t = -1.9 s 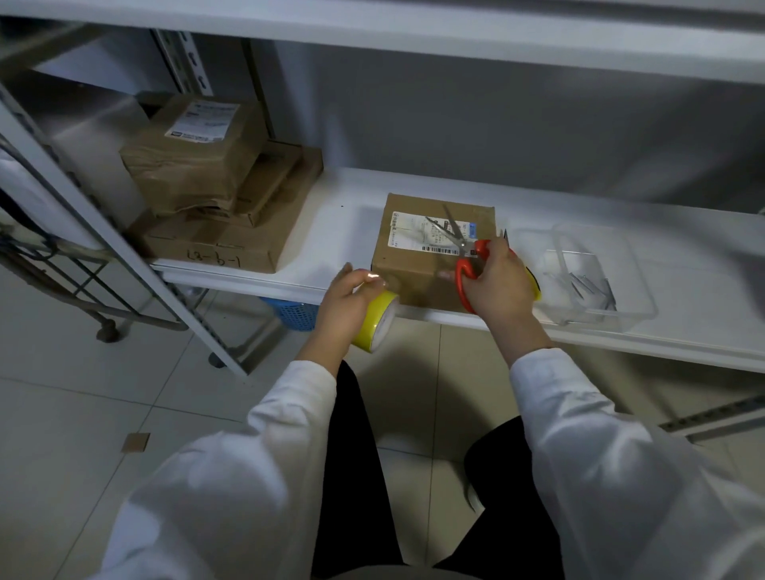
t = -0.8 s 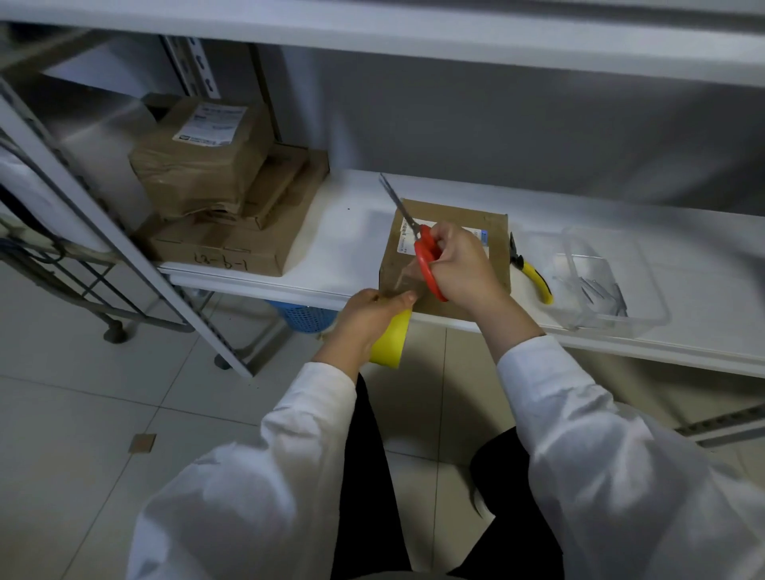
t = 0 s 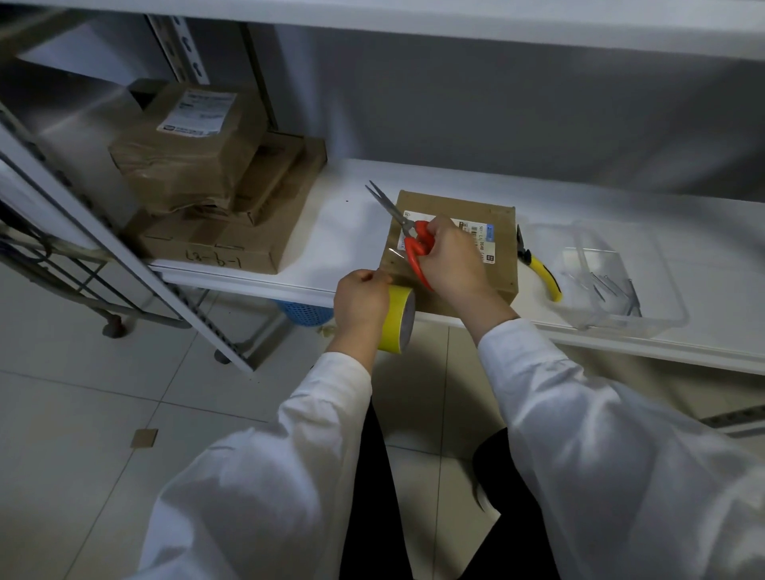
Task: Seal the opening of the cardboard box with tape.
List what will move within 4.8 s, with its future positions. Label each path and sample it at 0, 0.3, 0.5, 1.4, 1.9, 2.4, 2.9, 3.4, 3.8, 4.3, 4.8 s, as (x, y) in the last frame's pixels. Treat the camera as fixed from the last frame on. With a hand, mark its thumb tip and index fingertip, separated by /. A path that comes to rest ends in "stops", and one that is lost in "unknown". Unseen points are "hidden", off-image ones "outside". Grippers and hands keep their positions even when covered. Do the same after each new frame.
yellow tape roll: (394, 319) (393, 320) (395, 325) (388, 334) (393, 325) (386, 347) (386, 347) (388, 345) (392, 349) stops
red-handled scissors: (409, 231) (408, 231) (420, 227) (426, 244) (389, 253) (390, 252) (387, 257) (390, 255) (429, 245) (479, 311) (439, 311)
left hand: (377, 265)/(382, 272) (385, 266)/(390, 282) (387, 257)/(387, 280) (410, 296)/(390, 294) (425, 326)/(392, 287) (428, 324)/(383, 314) (402, 311)/(389, 306) (384, 318)/(390, 314) (390, 309)/(396, 311) (391, 302)/(392, 308) (390, 313)/(384, 308)
right hand: (405, 242)/(422, 228) (409, 244)/(428, 229) (417, 241)/(443, 219) (421, 263)/(448, 237) (397, 265)/(407, 244) (397, 270)/(407, 241) (394, 269)/(407, 242) (402, 271)/(408, 243) (399, 272)/(435, 261) (454, 326)/(489, 334) (411, 319)/(450, 330)

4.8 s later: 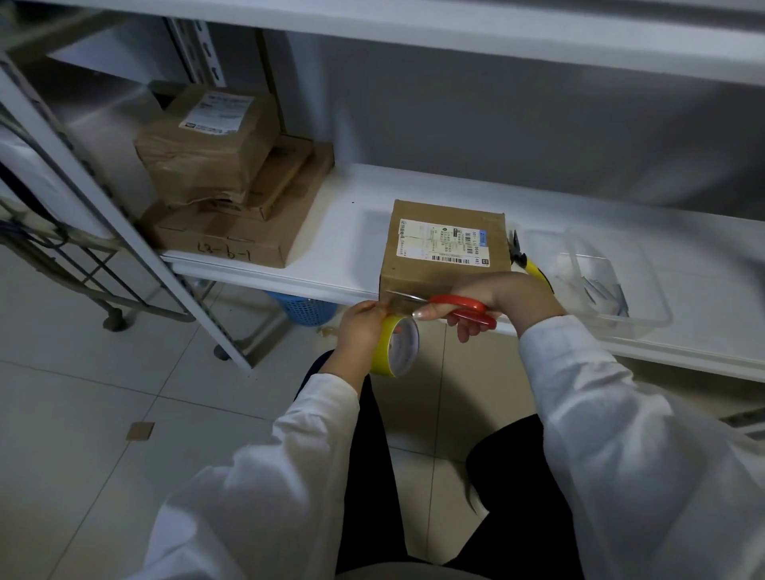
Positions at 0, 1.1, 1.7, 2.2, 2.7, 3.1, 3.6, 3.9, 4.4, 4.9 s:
small cardboard box with white and blue label: (446, 254) (439, 253) (442, 262) (423, 259) (422, 267) (424, 267) (440, 261) stops
yellow tape roll: (394, 346) (362, 346) (373, 343) (386, 352) (363, 328) (374, 338) (380, 346) (392, 344) (395, 333) (388, 334)
red-handled scissors: (440, 304) (404, 247) (428, 272) (500, 229) (489, 243) (488, 233) (416, 244) (412, 243) (410, 258) (415, 252)
left hand: (392, 306)/(387, 302) (367, 302)/(372, 304) (390, 300)/(396, 306) (410, 307)/(417, 309) (377, 279)/(376, 285) (383, 290)/(381, 290) (377, 302)/(381, 298) (393, 302)/(399, 302) (397, 285)/(398, 285) (409, 297)/(401, 296)
right hand: (413, 311)/(449, 322) (399, 263)/(426, 236) (416, 297)/(430, 267) (468, 246)/(510, 230) (457, 263)/(496, 255) (462, 252)/(494, 240) (404, 265)/(438, 237) (399, 263)/(426, 243) (399, 290)/(408, 271) (396, 290)/(409, 266)

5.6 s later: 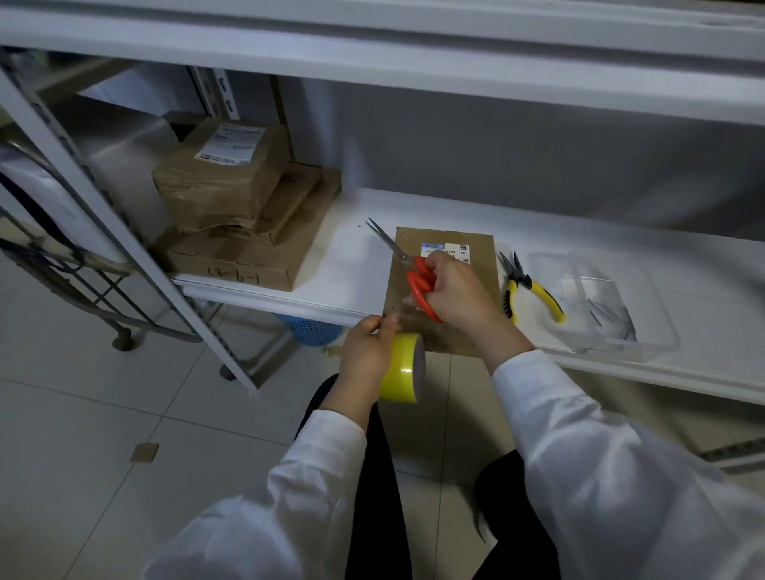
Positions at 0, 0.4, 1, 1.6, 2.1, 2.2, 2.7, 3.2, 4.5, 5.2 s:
yellow tape roll: (400, 367) (400, 366) (397, 367) (398, 364) (386, 380) (388, 375) (393, 373) (395, 370) (390, 375) (361, 364)
red-handled scissors: (410, 263) (405, 267) (399, 260) (389, 290) (385, 290) (386, 286) (396, 291) (430, 295) (431, 339) (434, 272)
left hand: (397, 309)/(401, 326) (387, 315)/(398, 326) (392, 311)/(395, 323) (425, 336)/(405, 326) (416, 337)/(395, 353) (416, 335)/(389, 338) (397, 328)/(394, 334) (395, 331)/(396, 334) (398, 336)/(397, 339) (361, 326)/(363, 326)
right hand: (405, 293)/(416, 273) (401, 297)/(413, 271) (396, 282)/(420, 260) (397, 306)/(405, 279) (398, 298)/(405, 274) (397, 300)/(405, 274) (405, 307)/(408, 279) (409, 325)/(443, 314) (412, 357)/(437, 345) (405, 313)/(434, 286)

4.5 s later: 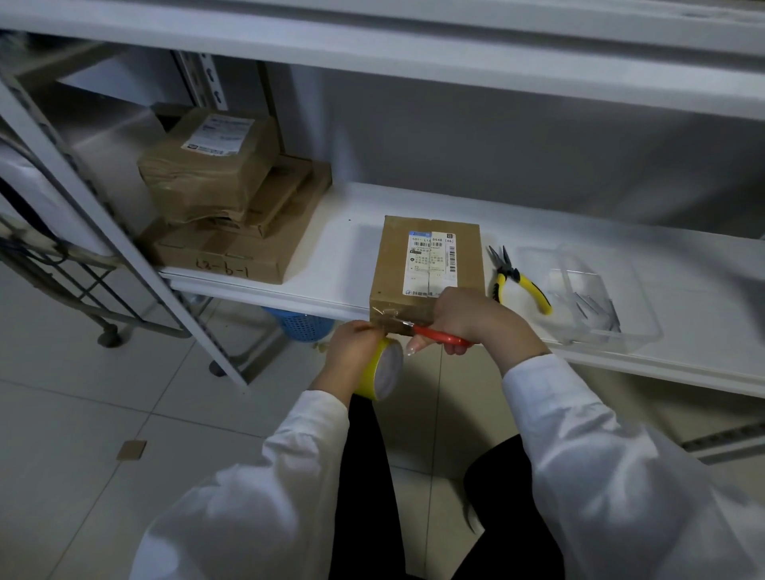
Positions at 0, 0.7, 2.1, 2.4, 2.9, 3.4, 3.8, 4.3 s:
small cardboard box with white and blue label: (428, 271) (428, 271) (419, 278) (413, 272) (412, 263) (427, 277) stops
yellow tape roll: (380, 367) (352, 355) (400, 368) (406, 375) (429, 358) (383, 346) (370, 353) (363, 339)
red-handled scissors: (421, 330) (423, 263) (479, 251) (473, 225) (469, 242) (485, 255) (389, 254) (376, 257)
left hand: (388, 328)/(387, 331) (351, 318)/(354, 318) (408, 320)/(411, 323) (421, 328)/(421, 329) (440, 316)/(438, 311) (387, 305)/(388, 307) (363, 317)/(372, 312) (365, 302)/(364, 305)
right hand: (402, 348)/(426, 337) (394, 304)/(423, 278) (462, 264)/(490, 261) (455, 243)/(487, 231) (452, 261)/(487, 245) (454, 283)/(490, 265) (380, 267)/(411, 252) (358, 290)/(378, 267)

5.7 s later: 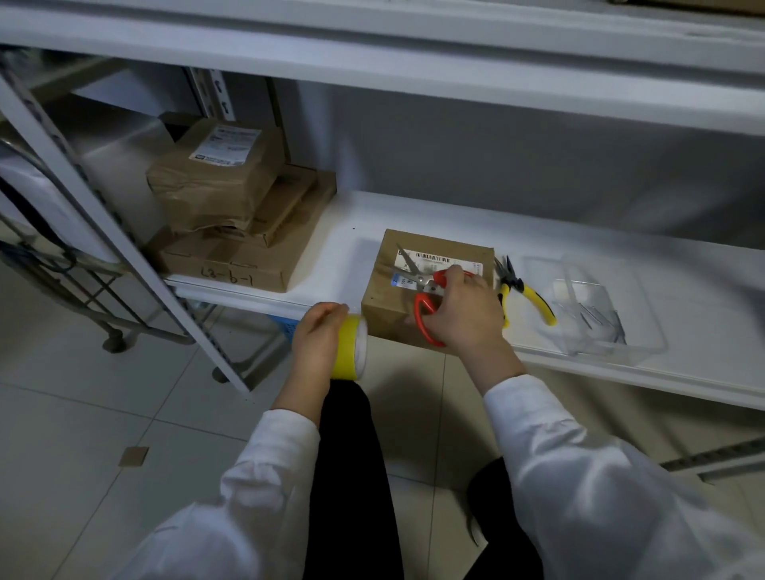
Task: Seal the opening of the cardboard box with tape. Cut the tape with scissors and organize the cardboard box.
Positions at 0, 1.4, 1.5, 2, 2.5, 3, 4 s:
small cardboard box with white and blue label: (430, 286) (430, 285) (430, 287) (435, 289) (443, 270) (429, 265) (445, 264)
yellow tape roll: (347, 347) (346, 270) (351, 277) stops
red-handled scissors: (427, 285) (437, 272) (438, 269) (532, 273) (526, 274) (511, 280) (545, 280)
left hand: (344, 304)/(346, 308) (376, 248)/(374, 269) (372, 263)/(372, 269) (376, 278)/(375, 303) (412, 292)/(400, 290) (392, 295)/(393, 278) (412, 295)/(408, 270)
right hand: (405, 310)/(447, 272) (405, 317)/(447, 274) (412, 317)/(447, 274) (514, 284)/(524, 293) (515, 296)/(514, 303) (502, 308)/(509, 306) (522, 212)/(476, 251)

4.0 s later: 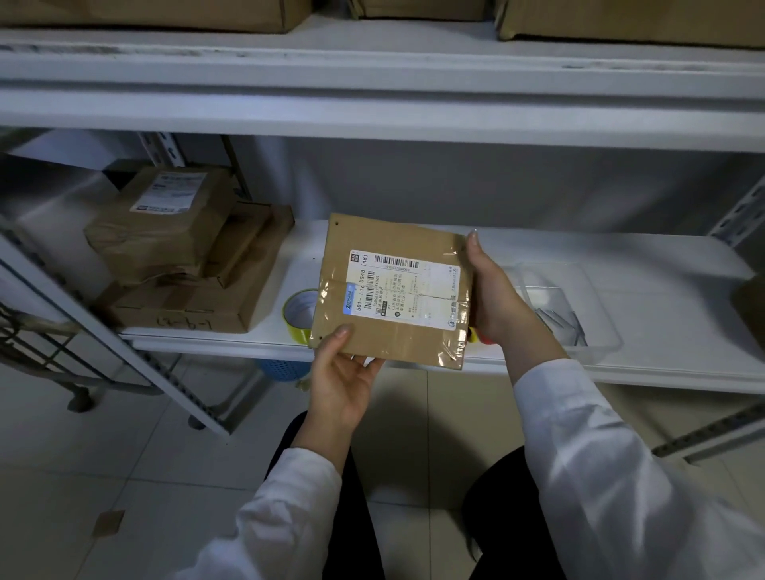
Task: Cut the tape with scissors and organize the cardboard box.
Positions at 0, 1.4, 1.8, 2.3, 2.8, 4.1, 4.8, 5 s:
small cardboard box with white and blue label: (392, 292) (400, 270) (399, 270) (384, 286) (396, 299) (383, 298) stops
red-handled scissors: (482, 336) (482, 336) (482, 336) (482, 336) (482, 336) (465, 322) (470, 307) (461, 311)
left hand: (361, 327)/(360, 300) (379, 325)/(351, 295) (343, 301)/(351, 283) (387, 329)/(400, 339) (381, 318)/(383, 327) (365, 314)/(364, 327) (365, 315)/(368, 336) (366, 315)/(366, 337)
right hand: (461, 232)/(427, 272) (437, 290)/(433, 278) (466, 257)/(458, 251) (392, 321)/(388, 270) (413, 303)/(411, 280) (473, 330)/(485, 335) (472, 315)/(479, 329) (464, 320)/(467, 329)

